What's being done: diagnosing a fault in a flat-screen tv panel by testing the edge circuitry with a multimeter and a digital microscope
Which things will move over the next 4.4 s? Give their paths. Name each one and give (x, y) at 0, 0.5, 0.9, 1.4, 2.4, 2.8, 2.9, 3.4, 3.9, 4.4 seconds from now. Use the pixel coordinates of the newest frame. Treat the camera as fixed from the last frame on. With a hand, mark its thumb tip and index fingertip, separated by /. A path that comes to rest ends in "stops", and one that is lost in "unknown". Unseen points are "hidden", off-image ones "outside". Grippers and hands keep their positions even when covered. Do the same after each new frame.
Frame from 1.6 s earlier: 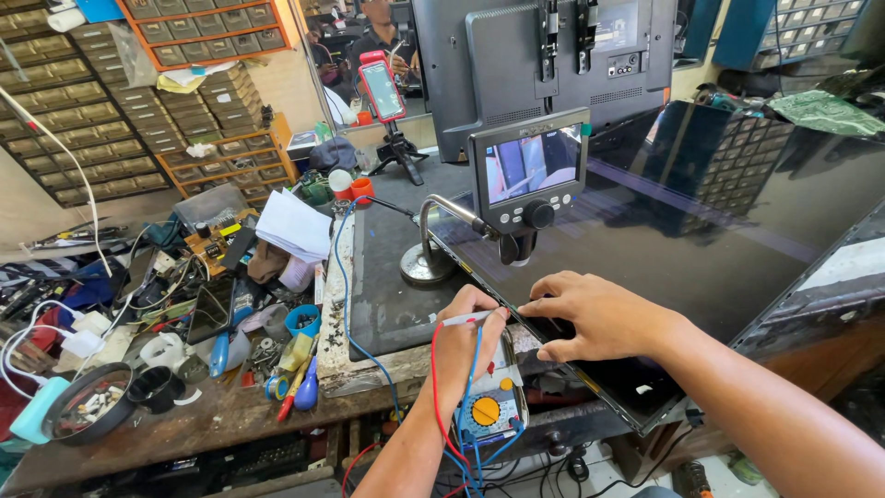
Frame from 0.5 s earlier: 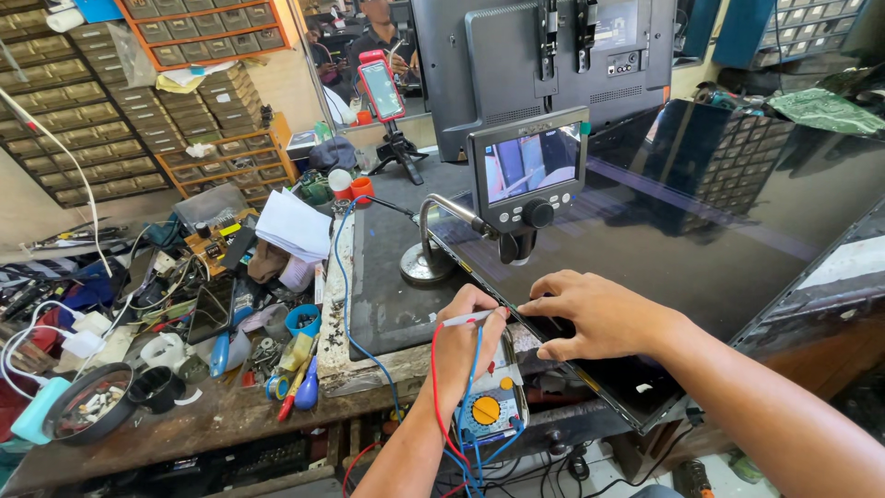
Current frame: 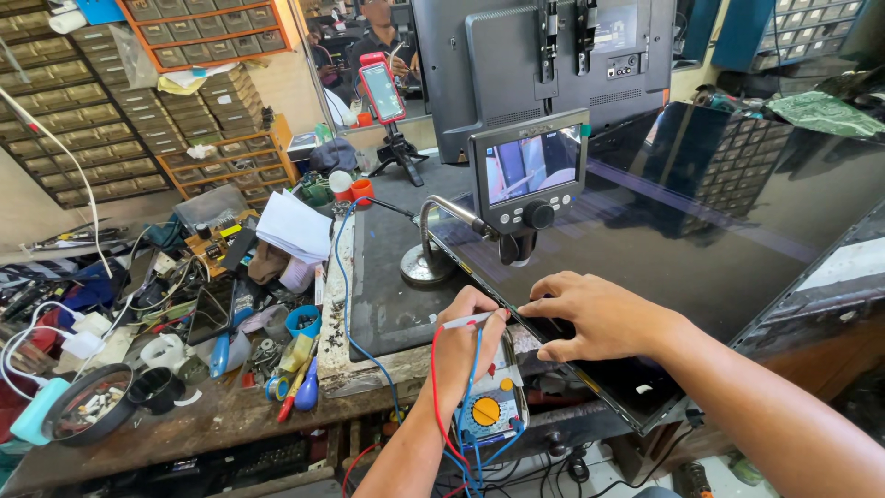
grey test probe with red lead: (469, 320) (469, 320) (468, 319) (468, 318) (447, 319) (376, 276) (371, 265) (387, 272) (397, 264) (400, 277)
red test probe with blue lead: (491, 368) (491, 367) (491, 366) (492, 366) (483, 352) (422, 322) (417, 318) (410, 311) (406, 279) (430, 276)
left hand: (499, 314)/(497, 315) (500, 313)/(497, 314) (499, 313)/(497, 314) (500, 314)/(497, 314) (485, 308)/(480, 307) (395, 257)/(389, 257) (389, 254)/(382, 254) (406, 275)/(375, 248) (399, 271)/(407, 260) (409, 266)/(407, 264)

